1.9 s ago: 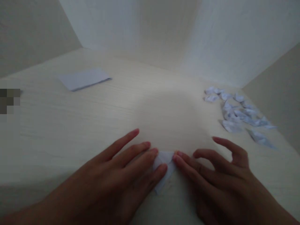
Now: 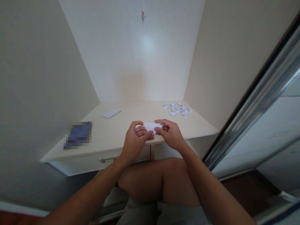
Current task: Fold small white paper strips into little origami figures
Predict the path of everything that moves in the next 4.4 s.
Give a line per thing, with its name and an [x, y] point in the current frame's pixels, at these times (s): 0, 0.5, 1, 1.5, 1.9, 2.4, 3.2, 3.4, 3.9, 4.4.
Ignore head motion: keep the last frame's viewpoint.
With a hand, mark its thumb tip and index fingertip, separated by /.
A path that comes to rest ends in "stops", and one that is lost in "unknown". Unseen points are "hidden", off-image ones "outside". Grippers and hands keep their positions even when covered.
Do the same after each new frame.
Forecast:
small white folded paper: [152, 127] [148, 141] [148, 144] [150, 144] [152, 143] [156, 146] [158, 146] stops
left hand: [154, 131]/[147, 123] [150, 147]/[146, 138] [149, 148]/[147, 139] [150, 147]/[150, 139] [152, 148]/[150, 142] [157, 150]/[151, 144] [157, 148]/[159, 145] [156, 148]/[160, 146] [159, 147]/[159, 143] [159, 147]/[161, 145]
right hand: [155, 129]/[153, 122] [153, 143]/[148, 137] [153, 145]/[148, 139] [155, 147]/[150, 137] [156, 147]/[154, 142] [160, 148]/[159, 144] [159, 149]/[159, 143] [161, 149]/[159, 144] [163, 151]/[160, 148] [163, 148]/[163, 142]

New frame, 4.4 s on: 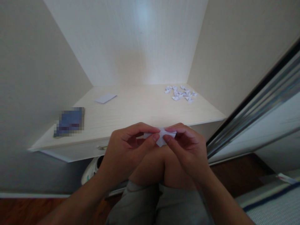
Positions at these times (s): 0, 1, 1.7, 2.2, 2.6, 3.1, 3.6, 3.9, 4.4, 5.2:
small white folded paper: [161, 135] [163, 135] [161, 136] [160, 135] [161, 133] [160, 133] [160, 135] [158, 138] [158, 140] [161, 138]
left hand: [160, 137]/[162, 135] [162, 141]/[167, 139] [161, 139]/[155, 121] [158, 137]/[152, 120] [156, 137]/[152, 128] [156, 139]/[151, 131] [156, 136]/[155, 129] [157, 140]/[148, 121] [156, 141]/[147, 123] [158, 139]/[146, 135]
right hand: [165, 138]/[165, 132] [163, 138]/[168, 130] [163, 138]/[171, 123] [161, 138]/[167, 128] [162, 135]/[170, 127] [160, 136]/[167, 127] [159, 137]/[166, 127] [159, 140]/[164, 128] [165, 143]/[164, 132] [169, 145]/[174, 138]

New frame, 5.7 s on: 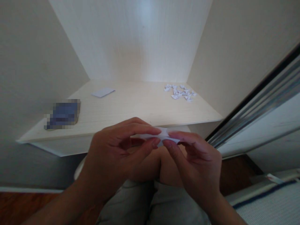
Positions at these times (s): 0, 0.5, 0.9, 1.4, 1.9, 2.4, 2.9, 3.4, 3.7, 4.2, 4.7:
small white folded paper: [161, 136] [165, 137] [167, 136] [168, 136] [167, 135] [167, 135] [168, 135] [171, 136] [172, 138] [175, 140] [179, 140]
left hand: [157, 139]/[163, 136] [158, 142]/[165, 138] [160, 140]/[169, 135] [159, 135]/[167, 135] [163, 134]/[167, 135] [165, 136]/[168, 139] [165, 136]/[167, 140] [166, 135]/[170, 139] [167, 136]/[171, 141] [166, 138]/[172, 145] [171, 139]/[177, 143]
right hand: [166, 145]/[167, 136] [168, 147]/[169, 134] [171, 143]/[170, 133] [173, 137]/[170, 137] [170, 138]/[169, 137] [170, 139]/[167, 136] [171, 138]/[168, 138] [175, 138]/[171, 138] [176, 139]/[173, 140] [179, 140]/[177, 145] [184, 138]/[183, 145]

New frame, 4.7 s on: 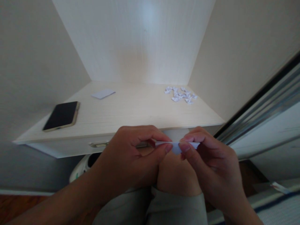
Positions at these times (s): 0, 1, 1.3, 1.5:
left hand: [168, 145]/[175, 150] [174, 153]/[176, 154] [171, 151]/[176, 153] [165, 146]/[171, 150]
right hand: [182, 144]/[181, 152] [183, 153]/[181, 154] [183, 153]/[181, 157] [181, 147]/[180, 154]

